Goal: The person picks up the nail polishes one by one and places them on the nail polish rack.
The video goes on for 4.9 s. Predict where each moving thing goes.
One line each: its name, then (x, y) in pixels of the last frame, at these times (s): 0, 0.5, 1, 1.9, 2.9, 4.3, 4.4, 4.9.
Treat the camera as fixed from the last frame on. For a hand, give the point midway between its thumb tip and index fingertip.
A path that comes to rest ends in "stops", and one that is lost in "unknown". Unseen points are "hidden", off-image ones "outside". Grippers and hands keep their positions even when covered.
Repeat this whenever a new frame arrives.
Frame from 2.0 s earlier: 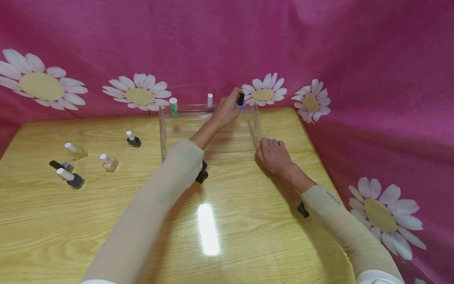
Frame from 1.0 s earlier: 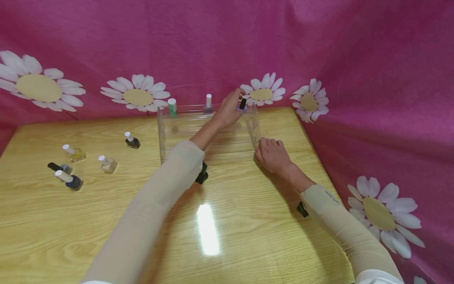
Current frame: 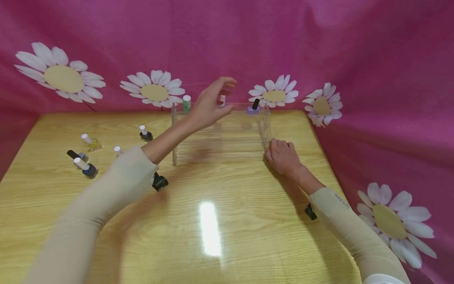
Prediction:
navy nail polish with white cap: (87, 168) (87, 168) (87, 168) (87, 168) (86, 168) (104, 137) (111, 134) (144, 122)
left hand: (237, 97) (192, 108) (143, 120) (88, 154) (96, 161) (110, 134) (116, 131) (149, 118)

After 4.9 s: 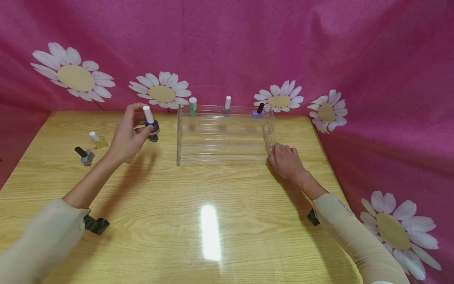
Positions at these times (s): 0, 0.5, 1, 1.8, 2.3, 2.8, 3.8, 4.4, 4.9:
navy nail polish with white cap: (151, 121) (178, 118) (190, 118) (194, 123) stops
left hand: (156, 118) (183, 114) (194, 113) (198, 119) (198, 119) (197, 119) (134, 129) (131, 147) (134, 150)

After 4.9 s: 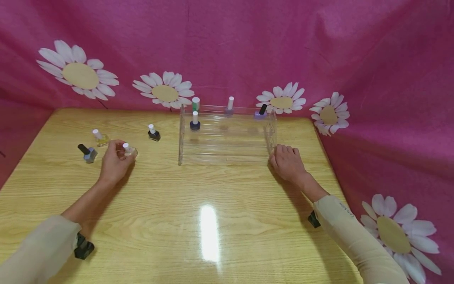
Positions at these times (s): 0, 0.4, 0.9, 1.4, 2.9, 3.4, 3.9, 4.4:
beige nail polish with white cap: (129, 151) (130, 149) (136, 145) (150, 139) (223, 120) (229, 122) (229, 123) (230, 125)
left hand: (137, 148) (137, 147) (143, 142) (156, 135) (228, 119) (233, 120) (233, 122) (234, 124)

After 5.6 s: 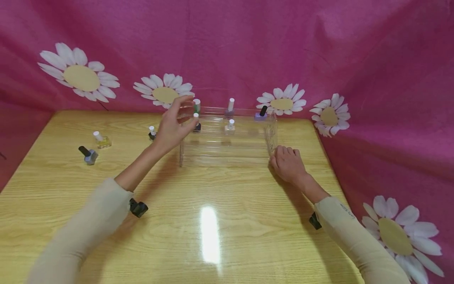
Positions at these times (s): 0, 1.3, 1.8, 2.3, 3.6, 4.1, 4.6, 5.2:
light blue nail polish with black cap: (89, 155) (89, 155) (89, 155) (90, 155) (103, 139) (129, 129) (165, 124) (216, 123)
left hand: (200, 111) (95, 137) (91, 144) (98, 153) (107, 133) (134, 126) (169, 120) (220, 120)

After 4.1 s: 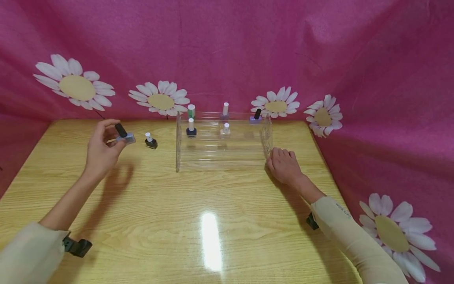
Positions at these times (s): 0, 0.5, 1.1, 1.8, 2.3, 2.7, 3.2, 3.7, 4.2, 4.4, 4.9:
light blue nail polish with black cap: (125, 135) (160, 129) (210, 127) (249, 129) (259, 127) (259, 129) stops
left hand: (129, 132) (164, 125) (214, 124) (252, 125) (262, 124) (262, 126) (262, 125) (260, 125) (260, 129) (261, 129) (257, 124)

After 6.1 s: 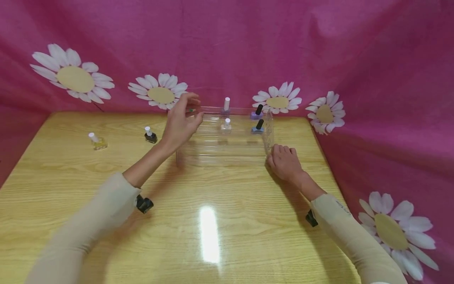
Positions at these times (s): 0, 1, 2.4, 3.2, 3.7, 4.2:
yellow nail polish with white cap: (98, 142) (98, 142) (98, 141) (103, 131) (124, 125) (149, 126)
left hand: (205, 108) (105, 123) (103, 137) (111, 127) (131, 123) (157, 124)

